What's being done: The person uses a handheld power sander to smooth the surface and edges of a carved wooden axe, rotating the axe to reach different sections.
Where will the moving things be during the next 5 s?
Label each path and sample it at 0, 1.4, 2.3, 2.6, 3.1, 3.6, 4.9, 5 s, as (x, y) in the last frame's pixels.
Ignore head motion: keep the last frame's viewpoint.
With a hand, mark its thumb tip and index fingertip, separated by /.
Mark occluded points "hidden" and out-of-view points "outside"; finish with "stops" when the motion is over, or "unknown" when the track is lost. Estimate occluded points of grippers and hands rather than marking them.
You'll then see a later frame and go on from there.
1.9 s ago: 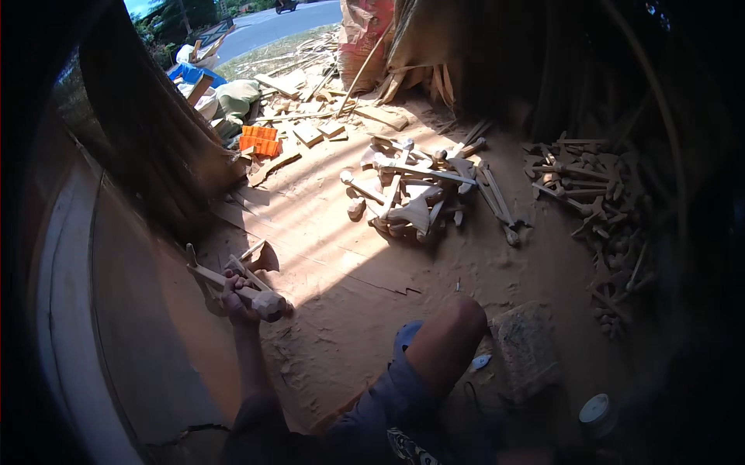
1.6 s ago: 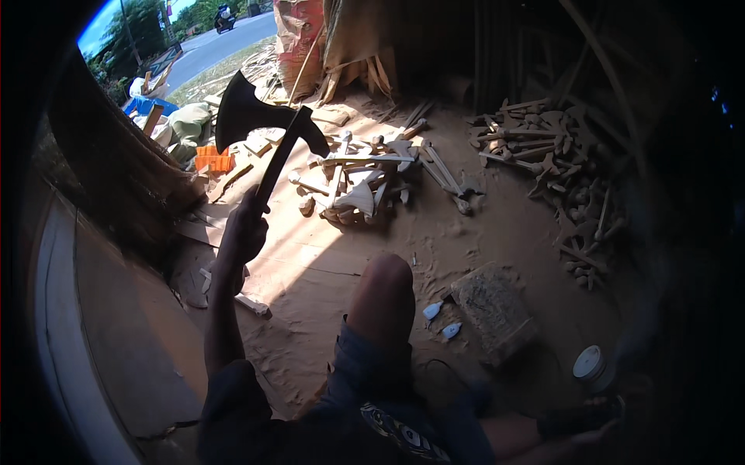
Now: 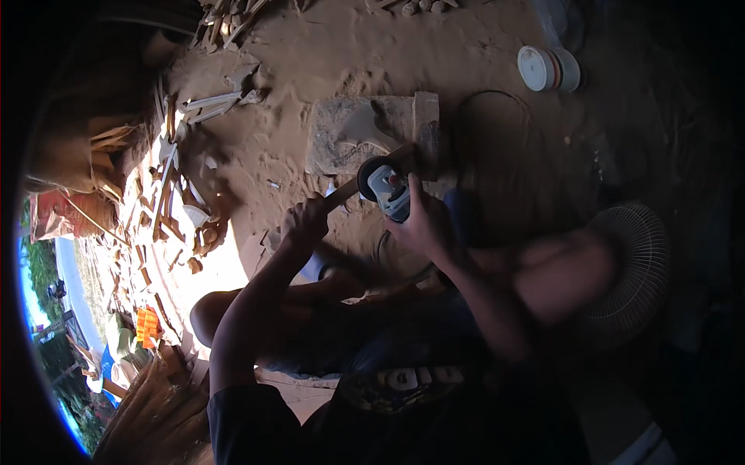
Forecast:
carved wooden axe: (350, 188) (369, 173) (353, 152) (341, 165) (345, 166) (348, 159) (343, 169) (339, 173)
handheld power sander: (391, 196) (425, 160) (420, 167) (387, 178) (386, 175) (387, 195) (400, 183) (398, 183)
left hand: (319, 212)/(315, 197) (316, 211)/(310, 208) (300, 192)/(301, 186) (301, 193)/(305, 184) (304, 196)/(306, 184) (300, 202)/(299, 197) stops
right hand: (390, 218)/(412, 176) (417, 177)/(442, 145) (413, 192)/(444, 147) (385, 201)/(408, 154) (381, 201)/(407, 155) (375, 216)/(400, 172) (388, 203)/(415, 164) (388, 203)/(415, 164)

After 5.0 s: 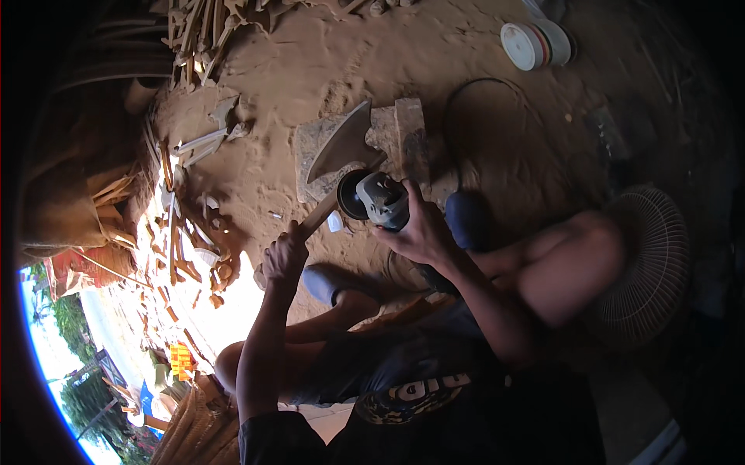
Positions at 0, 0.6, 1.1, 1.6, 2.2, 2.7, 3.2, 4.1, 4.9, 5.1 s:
carved wooden axe: (332, 199) (345, 186) (346, 185) (349, 184) (348, 183) (349, 193) (347, 195) (321, 175) (346, 188) (342, 199)
handheld power sander: (388, 206) (410, 191) (412, 185) (414, 179) (424, 164) (425, 178) (405, 181) (447, 149) (378, 181) (362, 193)
left hand: (298, 232)/(293, 233) (299, 231)/(295, 232) (300, 234)/(295, 234) (300, 235)/(296, 234) (299, 233)/(296, 234) (306, 248)/(304, 246) (313, 245)/(313, 242) (297, 233)/(293, 230) (321, 226)/(321, 225) (320, 227)/(320, 225)
right hand: (380, 229)/(402, 182) (402, 215)/(431, 170) unknown

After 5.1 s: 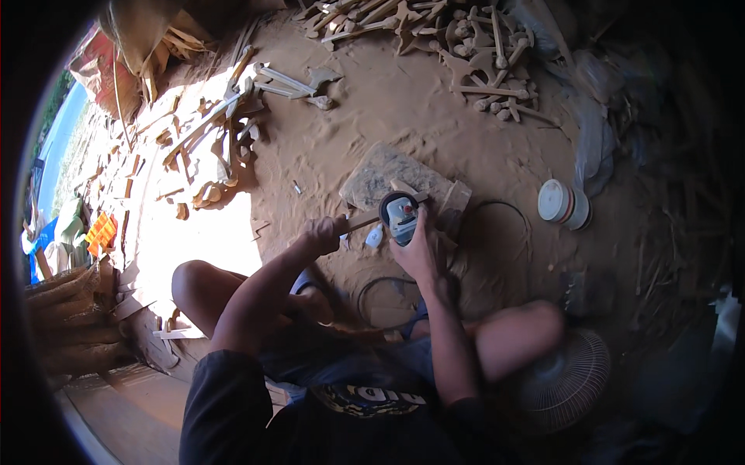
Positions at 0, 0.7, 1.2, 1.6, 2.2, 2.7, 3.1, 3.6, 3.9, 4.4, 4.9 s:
carved wooden axe: (371, 217) (382, 213) (389, 212) (393, 209) (398, 211) (387, 174) (369, 195) (380, 198) (396, 188) (391, 194) (386, 193)
handheld power sander: (403, 224) (415, 213) (422, 209) (431, 203) (454, 201) (441, 224) (410, 222) (416, 227) (409, 240) (397, 238) (407, 237)
left hand: (338, 225)/(340, 224) (338, 230)/(344, 226) (340, 230)/(344, 228) (340, 230)/(344, 228) (341, 240)/(342, 237) (331, 199)/(332, 202) (328, 210)/(331, 206) (329, 219)/(328, 216) (327, 219)/(323, 217) (319, 220)/(315, 219) (316, 218)/(311, 218)
right hand: (395, 242)/(424, 208) (404, 228)/(435, 201) (413, 219)/(442, 195) (420, 214)/(451, 192) (440, 209)/(474, 194) (425, 240)/(466, 210) (396, 239)/(435, 205) (401, 246)/(441, 216) (391, 253)/(430, 221) (382, 255)/(418, 221) (393, 252)/(428, 222)

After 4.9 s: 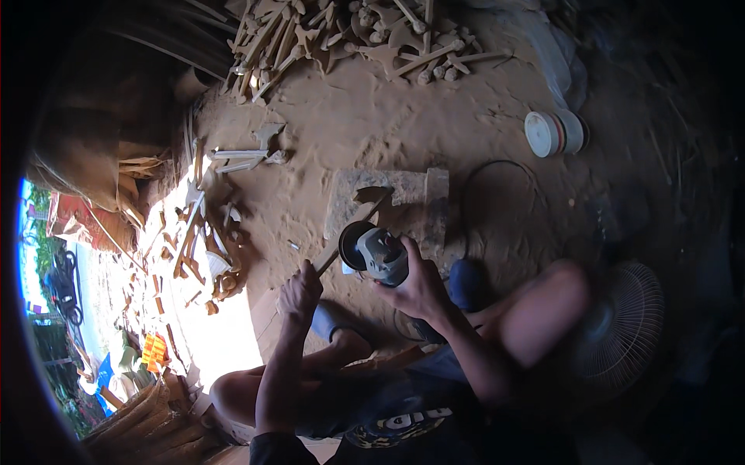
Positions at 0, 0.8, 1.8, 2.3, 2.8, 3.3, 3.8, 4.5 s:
carved wooden axe: (363, 217) (347, 218) (369, 219) (370, 220) (370, 221) (364, 222) (362, 231) (344, 228)
handheld power sander: (385, 260) (414, 252) (419, 221) (419, 219) (427, 204) (454, 214) (420, 231) (431, 235)
left hand: (311, 272)/(307, 274) (316, 275)/(312, 274) (318, 273)/(316, 273) (319, 276)/(318, 278) (319, 277)/(316, 277) (329, 267)/(324, 257) (361, 239)/(362, 228) (351, 236)/(354, 226)
right hand: (378, 282)/(401, 235) (401, 276)/(426, 229) (408, 242)/(440, 199) (409, 241)/(441, 200) (412, 223)/(450, 185) (431, 228)/(476, 195) (402, 252)/(436, 210) (412, 254)/(446, 213)

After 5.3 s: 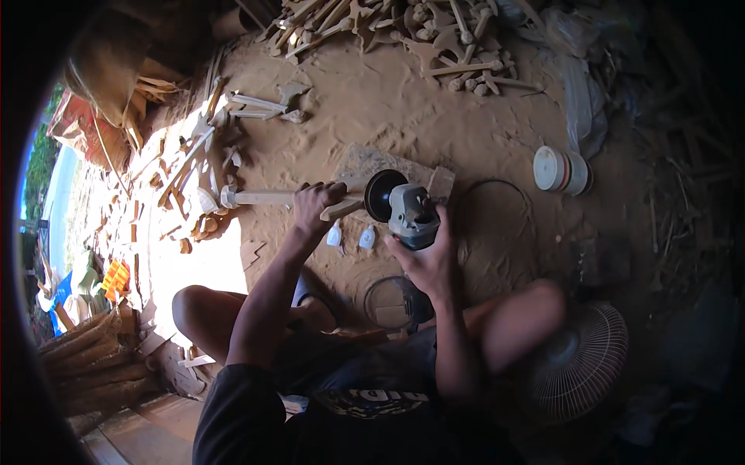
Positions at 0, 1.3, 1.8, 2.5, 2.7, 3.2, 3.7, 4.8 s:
carved wooden axe: (317, 198) (283, 156) (275, 156) (275, 157) (253, 156) (227, 143) (183, 171) (247, 145)
handheld power sander: (413, 223) (493, 212) (418, 238) (413, 234) (441, 228) (522, 222) (530, 222) (516, 207)
left hand: (351, 202)/(340, 197) (302, 152)/(297, 148) (295, 159)/(296, 143) (296, 161)/(291, 147) (278, 146)/(270, 139) (227, 126)/(236, 140) (162, 164)/(173, 156) (224, 117)/(247, 122)
right hand: (390, 240)/(426, 206) (496, 184)/(497, 165) (400, 250)/(415, 200) (385, 253)/(406, 199) (424, 225)/(440, 199) (559, 198)/(529, 188) (576, 199)/(545, 189) (553, 181)/(524, 172)

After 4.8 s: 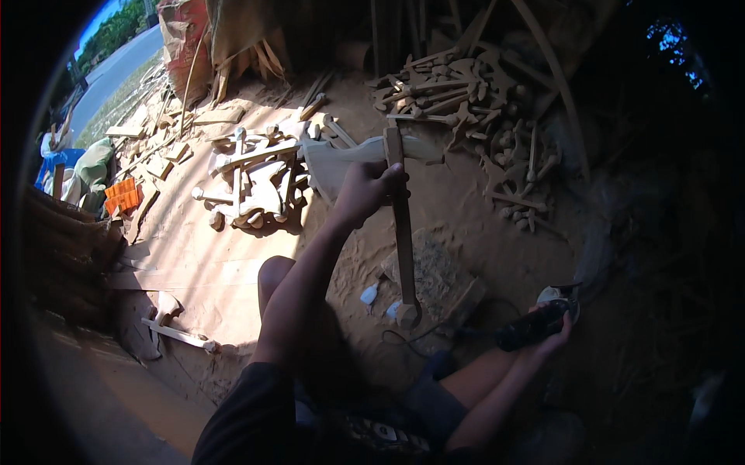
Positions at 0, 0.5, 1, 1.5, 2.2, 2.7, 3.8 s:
carved wooden axe: (399, 198) (373, 195) (379, 188) (395, 180) (398, 191) (411, 226) (407, 263)
handheld power sander: (540, 323) (538, 323) (537, 319) (542, 321) (540, 321) (538, 321) (510, 321)
left hand: (401, 166)/(404, 178) (353, 141)/(379, 147) (367, 142)/(387, 154) (392, 150)/(410, 154) (391, 153)/(412, 156) (436, 218)/(421, 221) (438, 223)/(428, 226)
right hand: (570, 312)/(553, 302) (570, 310)/(550, 300) (569, 309)/(552, 299) (575, 314)/(558, 302) (574, 314)/(558, 303) (571, 314)/(554, 302) (527, 296)/(517, 299)

